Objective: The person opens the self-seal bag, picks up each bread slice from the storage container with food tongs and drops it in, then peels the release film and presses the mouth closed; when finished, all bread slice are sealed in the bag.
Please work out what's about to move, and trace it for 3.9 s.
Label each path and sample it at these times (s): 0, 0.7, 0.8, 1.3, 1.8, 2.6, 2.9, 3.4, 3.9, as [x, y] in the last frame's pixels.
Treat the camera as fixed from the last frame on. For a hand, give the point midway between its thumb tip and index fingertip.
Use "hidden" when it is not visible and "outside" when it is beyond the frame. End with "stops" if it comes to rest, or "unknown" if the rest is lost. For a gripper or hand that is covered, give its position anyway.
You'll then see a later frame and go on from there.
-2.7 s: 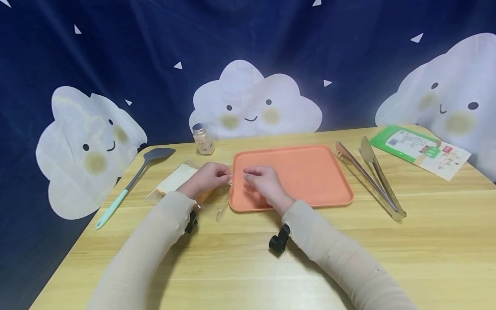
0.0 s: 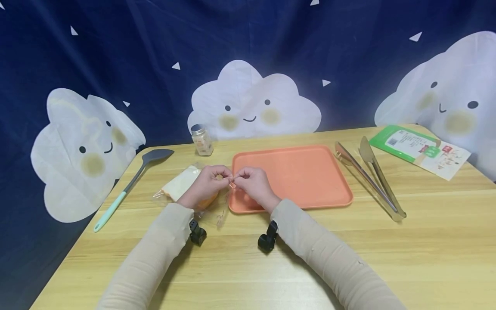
right hand: [233, 181] [234, 180] [234, 180] [236, 182] [235, 181] [243, 176] [239, 174] stops

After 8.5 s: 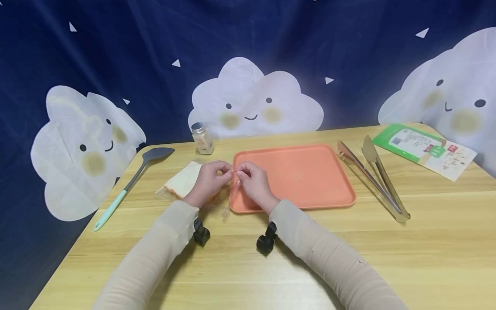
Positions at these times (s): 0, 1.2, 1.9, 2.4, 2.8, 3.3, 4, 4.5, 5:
clear self-seal bag with bread slices: [195, 184] [196, 175] [198, 170] [200, 168] [196, 167] [194, 166] stops
thin clear release film strip: hidden [238, 172] [245, 171] [250, 164] [253, 156] [257, 149] [262, 146] [271, 142] [279, 141]
left hand: [231, 173] [213, 150] [206, 140] [203, 131] [195, 124] [186, 120] [177, 118] [169, 115] [163, 113]
right hand: [235, 173] [245, 178] [254, 177] [263, 167] [270, 160] [278, 152] [290, 149] [304, 145] [317, 144]

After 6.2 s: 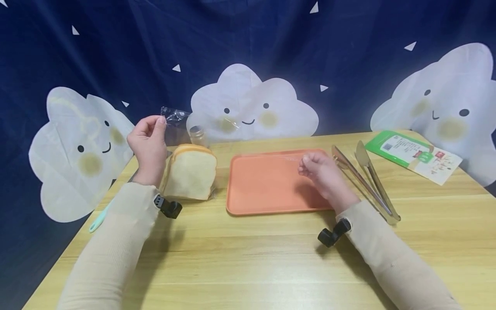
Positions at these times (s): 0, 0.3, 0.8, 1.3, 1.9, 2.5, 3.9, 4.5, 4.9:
clear self-seal bag with bread slices: [192, 163] [192, 162] [192, 163] [192, 163] [193, 164] [197, 164] [229, 168] [257, 176] [263, 178]
thin clear release film strip: [274, 156] [272, 180] [265, 218] [274, 222] [271, 225] stops
left hand: [161, 116] [161, 117] [161, 118] [162, 118] [164, 118] [168, 120] [188, 123] [211, 138] [216, 141]
right hand: [302, 160] [294, 179] [295, 196] [306, 198] [279, 159] [240, 142] [254, 131] [298, 139] [302, 140]

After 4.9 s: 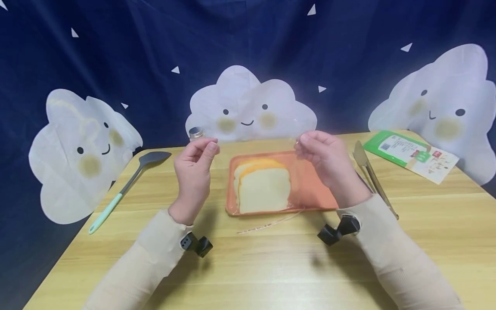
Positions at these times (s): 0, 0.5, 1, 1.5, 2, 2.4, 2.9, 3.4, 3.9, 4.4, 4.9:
clear self-seal bag with bread slices: [262, 177] [262, 182] [266, 180] [268, 178] [270, 179] [271, 180] [271, 180] [271, 181] stops
left hand: [215, 141] [218, 146] [215, 145] [216, 143] [219, 147] [220, 149] [222, 151] [224, 154] [224, 158] [227, 157] [231, 156]
right hand: [300, 140] [300, 144] [308, 137] [307, 131] [310, 129] [312, 129] [313, 137] [317, 133] [310, 141] [299, 131] [243, 160]

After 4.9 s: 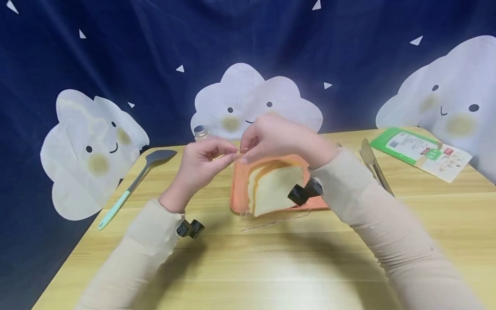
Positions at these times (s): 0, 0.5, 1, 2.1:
clear self-seal bag with bread slices: [276, 183] [274, 185] [270, 185] [189, 193]
left hand: [234, 154] [231, 159] [224, 160] [138, 143]
right hand: [246, 158] [269, 162] [305, 150] [222, 159]

